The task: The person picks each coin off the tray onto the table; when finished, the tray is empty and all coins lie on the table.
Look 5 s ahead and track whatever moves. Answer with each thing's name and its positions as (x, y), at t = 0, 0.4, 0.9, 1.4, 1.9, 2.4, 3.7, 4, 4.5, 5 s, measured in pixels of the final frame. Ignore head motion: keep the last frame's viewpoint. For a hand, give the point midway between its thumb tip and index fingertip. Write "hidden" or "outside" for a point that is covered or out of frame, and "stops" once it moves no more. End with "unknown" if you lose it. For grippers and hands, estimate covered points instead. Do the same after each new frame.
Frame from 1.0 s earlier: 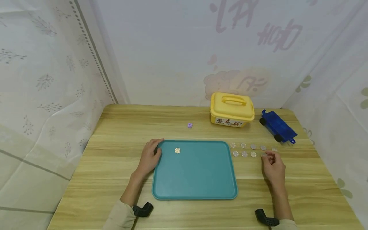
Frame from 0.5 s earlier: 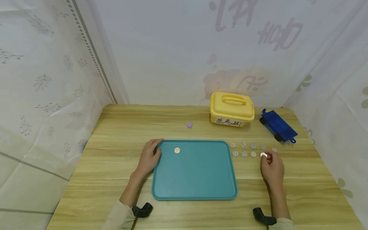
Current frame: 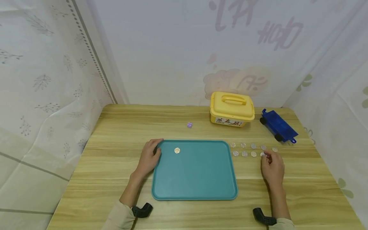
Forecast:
silver coin: (177, 151) (177, 151) (177, 151) (177, 151) (177, 151) (177, 151) (177, 153) (178, 152) (179, 152) (212, 145)
right hand: (263, 155) (262, 155) (263, 154) (259, 153) (242, 148) (210, 147) (172, 153) (172, 153) (174, 153) (208, 144)

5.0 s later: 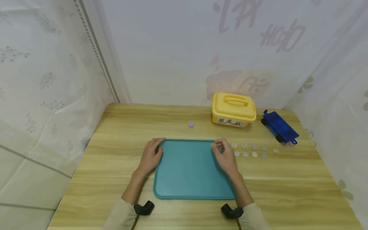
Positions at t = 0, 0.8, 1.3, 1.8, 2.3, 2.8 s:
silver coin: (214, 145) (276, 155) stops
right hand: (210, 144) (275, 155) (275, 156) (266, 156) (230, 145) (224, 149)

